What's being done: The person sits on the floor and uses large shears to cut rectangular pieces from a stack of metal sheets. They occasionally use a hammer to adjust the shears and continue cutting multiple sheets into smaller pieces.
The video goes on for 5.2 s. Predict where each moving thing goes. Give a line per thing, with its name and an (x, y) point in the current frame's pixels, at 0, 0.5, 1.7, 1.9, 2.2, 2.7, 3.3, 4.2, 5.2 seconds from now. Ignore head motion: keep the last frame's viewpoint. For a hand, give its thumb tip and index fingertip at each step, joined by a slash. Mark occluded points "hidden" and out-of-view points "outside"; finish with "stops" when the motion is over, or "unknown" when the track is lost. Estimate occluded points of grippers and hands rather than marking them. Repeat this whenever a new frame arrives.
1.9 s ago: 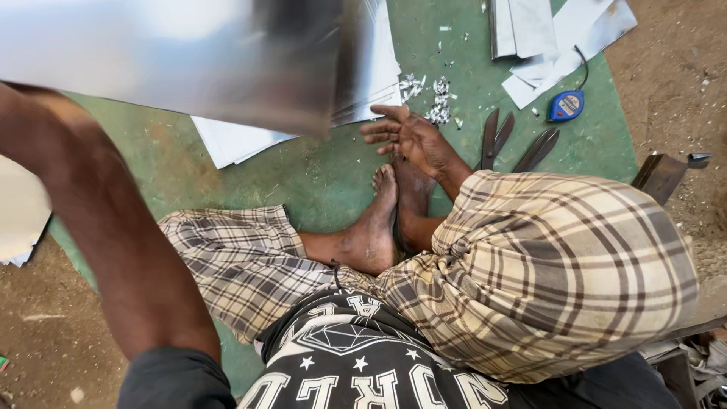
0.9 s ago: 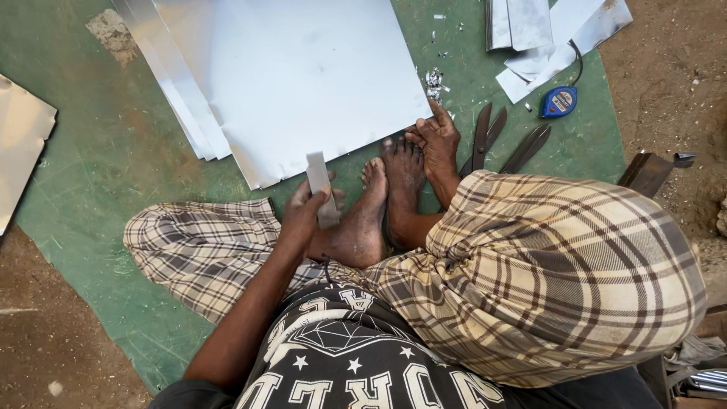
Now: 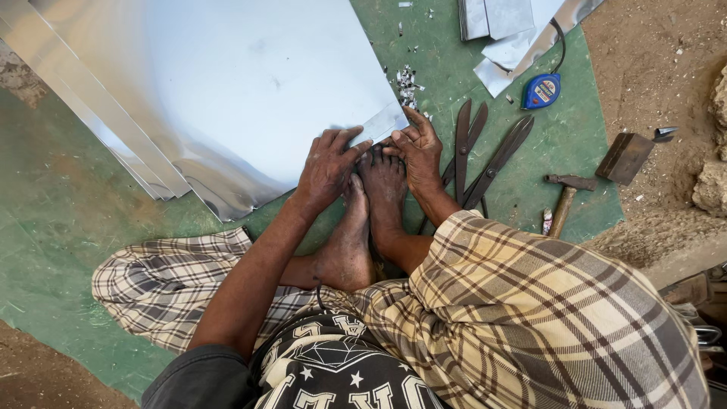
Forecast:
large square metal sheet: (244, 68) (239, 72) (242, 54) (241, 49) (241, 49) (246, 60) (247, 64) (254, 78) (253, 94)
small metal template strip: (377, 127) (379, 127) (402, 77) (402, 75) (403, 75) (404, 72) (403, 73) (391, 91) (392, 94)
large dark metal shears: (462, 151) (462, 151) (462, 151) (462, 151) (446, 145) (426, 105) (423, 103) (407, 148) (397, 130)
left hand: (357, 162)/(368, 142) (354, 164)/(366, 137) (379, 111)/(393, 84) (378, 110)/(393, 84) (377, 108)/(392, 84) (382, 105)/(395, 79) (383, 104)/(396, 80) (363, 122)/(367, 114) (362, 122)/(368, 114)
right hand: (394, 134)/(404, 109) (394, 132)/(403, 109) (451, 210)/(466, 207) (440, 219)/(447, 209) (440, 211)/(443, 191) (429, 162)/(430, 146) (420, 159)/(425, 153) (428, 206)/(419, 187) (425, 179)/(419, 162)

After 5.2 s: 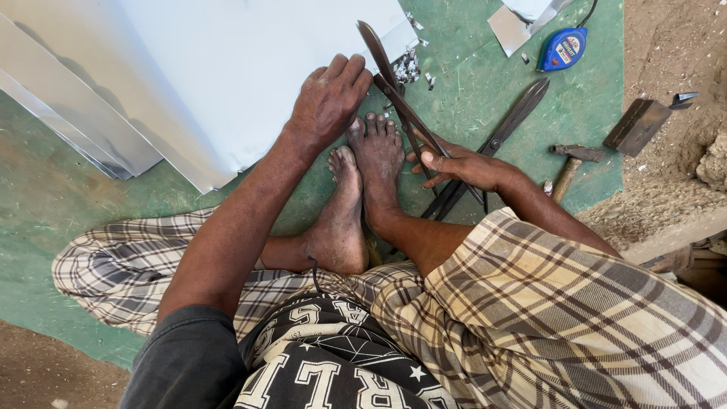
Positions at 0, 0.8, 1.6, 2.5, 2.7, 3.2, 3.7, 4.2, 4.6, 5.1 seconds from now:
large square metal sheet: (216, 48) (218, 53) (213, 48) (225, 63) (215, 60) (197, 83) (202, 87) (194, 89) (249, 63) (250, 47)
small metal template strip: (389, 48) (387, 49) (382, 32) (172, 116) stops
large dark metal shears: (396, 99) (395, 102) (396, 104) (395, 107) (416, 137) (372, 146) (379, 142) (375, 142) (430, 115) (433, 84)
left hand: (353, 83)/(360, 74) (354, 84)/(360, 74) (358, 77)/(350, 38) (327, 90)/(351, 82) (322, 98)/(346, 92) (276, 135)/(301, 128) (283, 133)/(305, 133) (283, 138)/(304, 135) (368, 86)/(394, 85) (392, 69)/(411, 75)
right hand: (427, 156)/(417, 131) (412, 165)/(412, 152) (416, 163)/(412, 134) (420, 178)/(415, 159) (439, 201)/(430, 167) (411, 191)/(405, 151) (409, 175)/(417, 148) (419, 182)/(417, 161) (422, 189)/(416, 153) (420, 155)/(426, 121)

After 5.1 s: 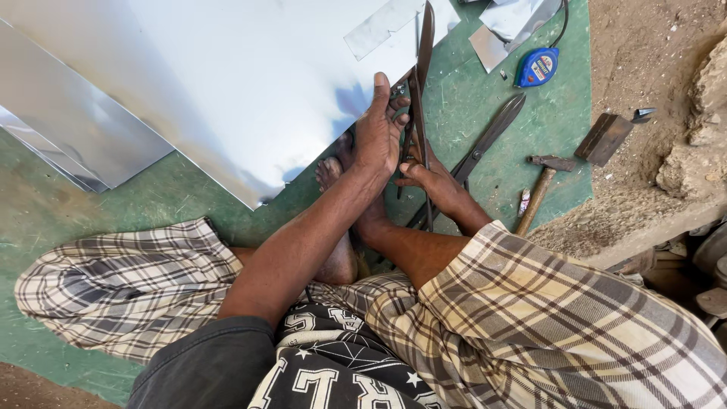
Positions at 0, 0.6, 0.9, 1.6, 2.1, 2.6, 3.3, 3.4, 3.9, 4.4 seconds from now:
large square metal sheet: (239, 57) (231, 56) (230, 56) (156, 72) (128, 96) (135, 100) (148, 105) (147, 105) (150, 105) (144, 104)
large dark metal shears: (417, 97) (419, 98) (418, 97) (441, 115) (318, 137) (335, 139) (322, 141) stops
left hand: (379, 82)/(396, 88) (381, 79)/(399, 86) (381, 79)/(397, 83) (253, 132)/(270, 129) (158, 146)/(188, 150) (176, 143)/(202, 149) (178, 142)/(202, 155) stops
right hand: (406, 165)/(410, 131) (405, 160)/(401, 138) (405, 160)/(404, 135) (437, 207)/(435, 156) (390, 163)/(382, 140) (381, 163)/(376, 142) (361, 168)/(359, 146) (357, 168)/(358, 146) (350, 163)/(371, 138) (347, 166)/(365, 146)

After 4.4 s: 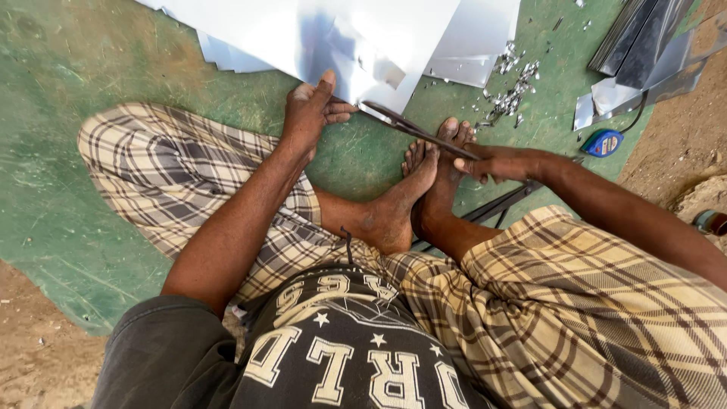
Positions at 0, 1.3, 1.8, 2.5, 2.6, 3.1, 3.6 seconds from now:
large square metal sheet: (318, 23) (427, 12) outside outside outside outside outside
large dark metal shears: (416, 130) (521, 162) stops
left hand: (330, 74)/(333, 95) (487, 107)/(497, 115) (491, 116)/(498, 120) (491, 116)/(495, 131) (491, 118)/(495, 133) (492, 117)/(496, 129) (486, 114)/(487, 124)
right hand: (457, 163)/(458, 153) (504, 200)/(487, 202) (530, 122)/(509, 121) (526, 129)/(513, 130) (521, 124)/(509, 127) (525, 128)/(512, 126) (512, 125)/(499, 127)

